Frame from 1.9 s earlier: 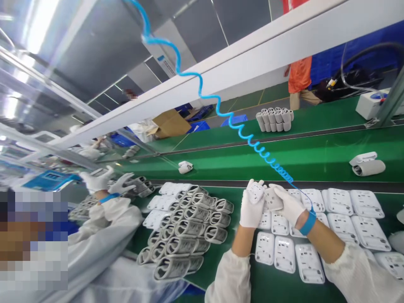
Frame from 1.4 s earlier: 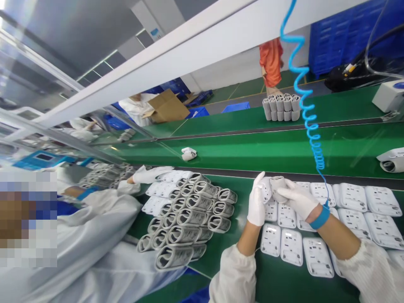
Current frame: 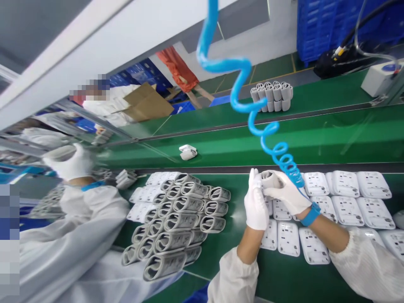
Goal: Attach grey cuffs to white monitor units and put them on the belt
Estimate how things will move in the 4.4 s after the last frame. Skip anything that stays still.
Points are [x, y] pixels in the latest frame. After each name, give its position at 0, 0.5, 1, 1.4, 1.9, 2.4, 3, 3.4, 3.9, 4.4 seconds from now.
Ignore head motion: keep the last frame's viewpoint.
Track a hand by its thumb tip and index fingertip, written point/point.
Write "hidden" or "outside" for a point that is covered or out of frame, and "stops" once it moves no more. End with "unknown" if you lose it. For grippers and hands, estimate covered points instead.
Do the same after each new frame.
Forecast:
white monitor unit: [259, 181] [257, 180] [258, 180] [257, 180] [259, 181] [260, 181] [268, 179] [269, 176] [282, 169] [282, 175]
rolled grey cuff: [270, 181] [266, 182] [265, 190] [264, 191] [260, 192] [259, 194] [269, 193] [271, 191] [283, 182] [274, 165]
left hand: [257, 185]/[255, 172] [262, 180]/[262, 174] [266, 187]/[262, 177] [266, 185]/[262, 176] unknown
right hand: [262, 188]/[263, 173] [274, 190]/[258, 172] [274, 194]/[255, 182] [266, 196]/[253, 186] [271, 181]/[260, 177] [265, 184]/[261, 177] [267, 185]/[266, 175] [267, 186]/[266, 171] [270, 183]/[271, 167] [272, 175]/[267, 169]

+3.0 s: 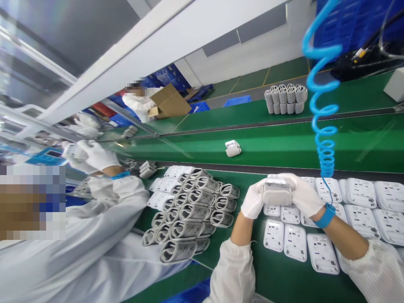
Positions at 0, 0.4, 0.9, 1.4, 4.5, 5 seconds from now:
white monitor unit: [276, 181] [278, 178] [291, 173] [291, 178] [377, 139] [377, 139]
rolled grey cuff: [277, 195] [280, 193] [293, 185] [285, 167] [380, 149] [380, 149]
rolled grey cuff: [229, 191] [229, 191] [229, 191] [229, 191] [229, 191] [243, 195]
rolled grey cuff: [222, 219] [222, 219] [222, 219] [222, 219] [222, 219] [233, 213]
rolled grey cuff: [225, 205] [225, 205] [225, 205] [225, 205] [225, 205] [237, 202]
left hand: [276, 188]/[276, 181] [274, 185]/[276, 178] [276, 181]/[279, 174] [268, 175]/[266, 165] unknown
right hand: [277, 187]/[276, 177] [277, 188]/[277, 173] [280, 185]/[282, 169] [282, 177]/[277, 171] [250, 174]/[243, 166] [244, 199]/[237, 184]

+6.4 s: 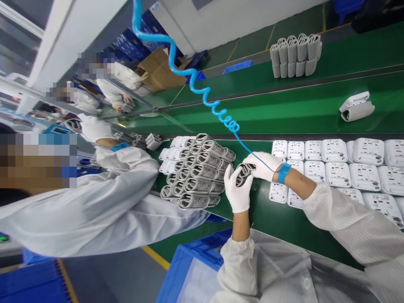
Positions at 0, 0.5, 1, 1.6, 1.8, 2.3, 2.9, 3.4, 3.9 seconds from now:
rolled grey cuff: [251, 164] [262, 149] [258, 175] [248, 180] [233, 175] [332, 154] [350, 156] [357, 155] [357, 158]
white monitor unit: hidden hidden hidden [319, 149] [319, 149] [319, 149] [319, 149] [341, 149] [324, 151]
rolled grey cuff: [246, 170] [244, 168] [240, 164] [239, 160] [242, 162] stops
left hand: [248, 175]/[240, 168] [244, 173]/[239, 175] [240, 175]/[230, 163] [254, 180]/[244, 170] [233, 184]/[223, 174] [314, 167]/[314, 149] [337, 167]/[330, 138] [325, 164]/[334, 138] [314, 141]/[308, 140]
right hand: [250, 171]/[246, 170] [259, 144]/[256, 136] [246, 169]/[244, 161] [237, 169]/[235, 164] [232, 183]/[229, 170] [346, 149]/[330, 142] [351, 146]/[356, 143] [355, 147]/[362, 140] [382, 142]/[362, 138]

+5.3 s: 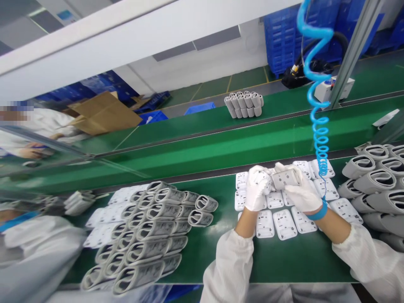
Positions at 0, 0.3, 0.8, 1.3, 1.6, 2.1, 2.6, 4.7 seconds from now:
rolled grey cuff: [285, 178] [287, 181] [287, 184] [286, 184] [287, 185] [281, 180] [278, 186] [280, 187]
white monitor unit: [264, 181] [267, 179] [266, 178] [266, 180] [269, 180] [256, 178] [262, 182] [274, 182]
left hand: [267, 179]/[261, 171] [276, 182]/[269, 172] [277, 182]/[270, 172] [277, 181]/[272, 172] [279, 182]/[274, 173] [243, 172]/[251, 164] [254, 179]/[260, 167] [273, 187]/[269, 173]
right hand: [285, 187]/[285, 169] [282, 193]/[286, 175] [281, 196]/[284, 178] [281, 197]/[283, 180] [282, 197]/[282, 180] [279, 186]/[279, 170] [279, 180]/[269, 175] [280, 178]/[272, 175]

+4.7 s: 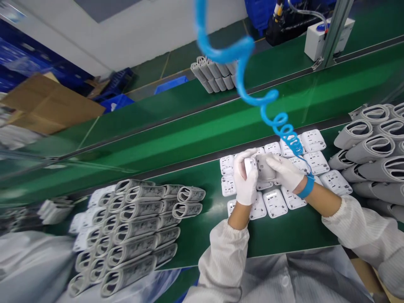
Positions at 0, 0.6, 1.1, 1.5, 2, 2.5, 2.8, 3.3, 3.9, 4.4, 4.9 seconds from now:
rolled grey cuff: [266, 167] [279, 152] [269, 158] [270, 158] [270, 161] [261, 169] [265, 170] [268, 160] [260, 167] [260, 170] [265, 168]
white monitor unit: [251, 167] [258, 168] [252, 162] [252, 165] [251, 166] [249, 170] [250, 172] [240, 162] [244, 163] [241, 169] [244, 170]
left hand: [255, 170]/[251, 155] [268, 168]/[268, 165] [262, 160]/[262, 155] [262, 163]/[262, 162] [259, 166]/[261, 166] [251, 155]/[257, 157] [254, 155]/[260, 160] [207, 159]/[231, 145] [229, 154]/[234, 145] [228, 164]/[239, 145] [237, 171]/[252, 150]
right hand: [264, 158]/[257, 155] [288, 146]/[283, 138] [266, 164]/[268, 146] [263, 169]/[273, 156] [264, 172]/[271, 161] [258, 180]/[250, 153] [259, 184]/[253, 161] [271, 152]/[261, 148] [259, 163]/[254, 155] [259, 164]/[254, 160] [261, 163]/[256, 162]

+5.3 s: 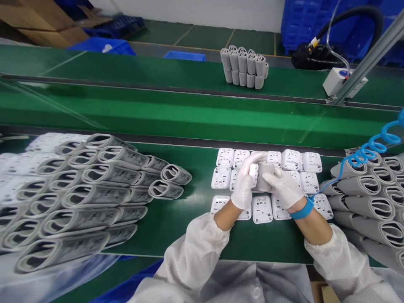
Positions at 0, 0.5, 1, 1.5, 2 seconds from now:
rolled grey cuff: [266, 178] [271, 172] [276, 170] [273, 179] [267, 188]
white monitor unit: [254, 174] [260, 172] [263, 170] [263, 166] [268, 171]
left hand: [247, 174]/[265, 155] [263, 176]/[258, 147] [268, 167]/[273, 156] [272, 178]/[275, 170] [278, 187]/[278, 176]
right hand: [262, 173]/[259, 167] [262, 172]/[265, 166] [271, 177]/[267, 162] [272, 180]/[264, 164] [281, 181]/[267, 163]

